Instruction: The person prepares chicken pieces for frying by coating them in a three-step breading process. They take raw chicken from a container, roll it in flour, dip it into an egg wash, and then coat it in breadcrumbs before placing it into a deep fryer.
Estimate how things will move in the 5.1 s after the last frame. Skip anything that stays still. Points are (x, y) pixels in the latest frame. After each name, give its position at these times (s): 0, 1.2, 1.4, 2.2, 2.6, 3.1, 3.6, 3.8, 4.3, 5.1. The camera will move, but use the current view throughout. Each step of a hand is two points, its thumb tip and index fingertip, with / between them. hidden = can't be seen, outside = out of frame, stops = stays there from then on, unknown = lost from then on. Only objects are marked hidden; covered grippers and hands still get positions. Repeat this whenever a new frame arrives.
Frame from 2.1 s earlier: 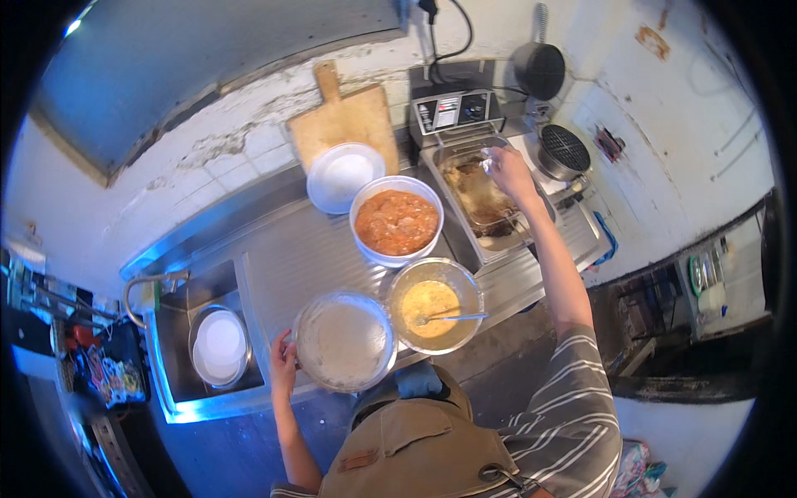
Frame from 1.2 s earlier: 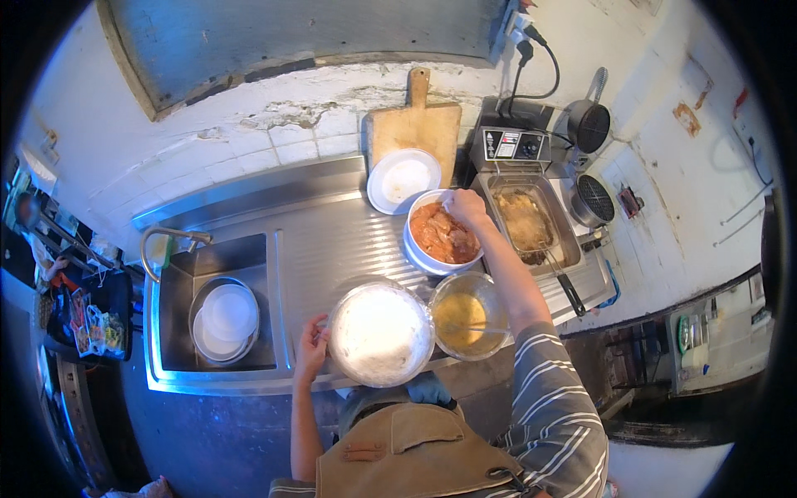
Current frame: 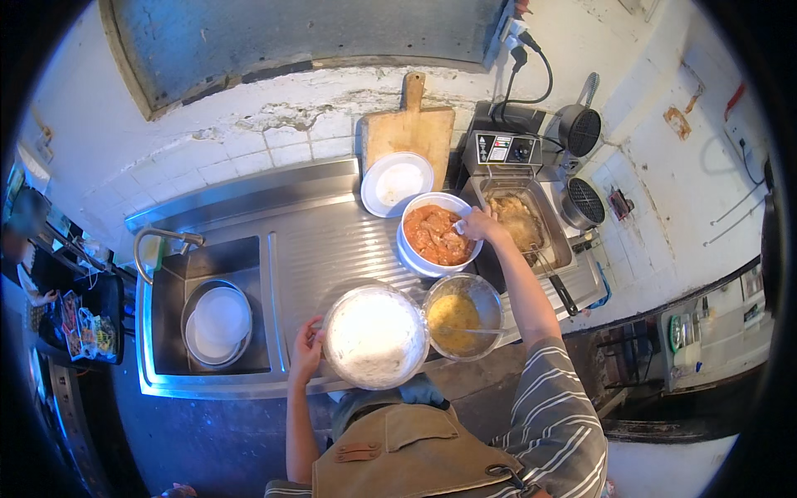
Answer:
raw marinated chicken piece: hidden hidden hidden hidden (457, 231) (453, 219) (422, 238) (383, 308) (371, 360) (372, 356)
right hand: (460, 225)/(463, 225) (464, 218)/(472, 219) (466, 216)/(471, 216) (457, 230)/(452, 221) (461, 228)/(460, 225) (460, 207)/(449, 205) (435, 245)/(422, 236) (392, 312)/(375, 308) (393, 333)/(390, 320) (386, 355)/(368, 355)

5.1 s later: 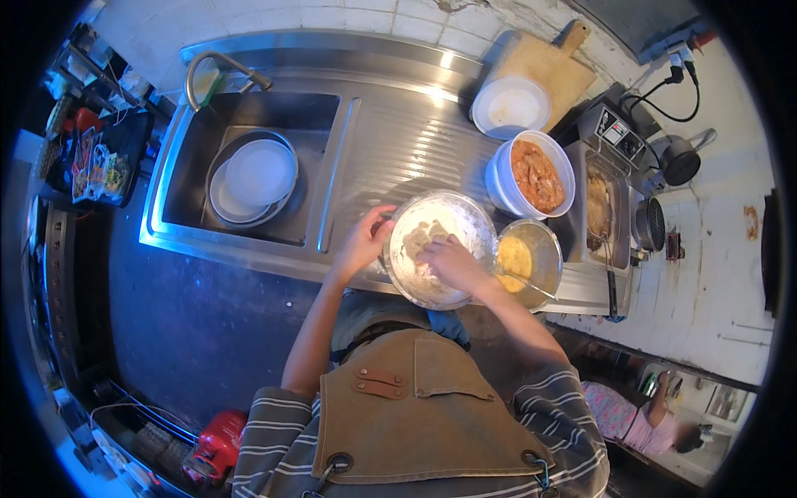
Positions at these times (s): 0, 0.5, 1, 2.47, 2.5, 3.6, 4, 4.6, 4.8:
raw marinated chicken piece: (422, 266) (430, 270) (434, 264) (531, 255) (527, 255) (518, 261) (509, 260) (508, 260) (516, 269)
right hand: (437, 271)/(420, 264) (449, 270)/(439, 254) (448, 272)/(435, 264) (535, 258)/(540, 245) (532, 258)/(536, 245) (528, 268)/(527, 249) (510, 267)/(516, 251) (512, 255)/(518, 246) (525, 262)/(533, 251)

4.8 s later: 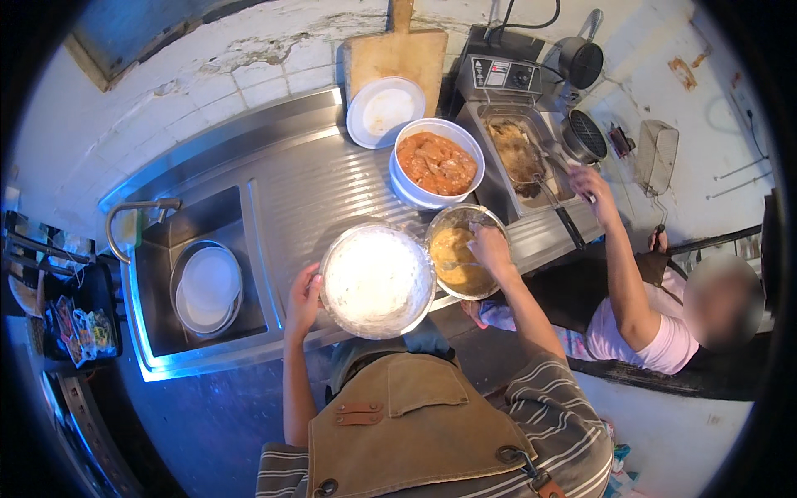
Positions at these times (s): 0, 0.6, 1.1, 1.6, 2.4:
raw marinated chicken piece: (466, 253) (452, 247) (447, 250) (457, 251) (467, 246)
right hand: (470, 243)/(473, 228) (444, 245)/(450, 229) (447, 250)/(451, 239) (457, 250)/(460, 239) (472, 234)/(471, 222)

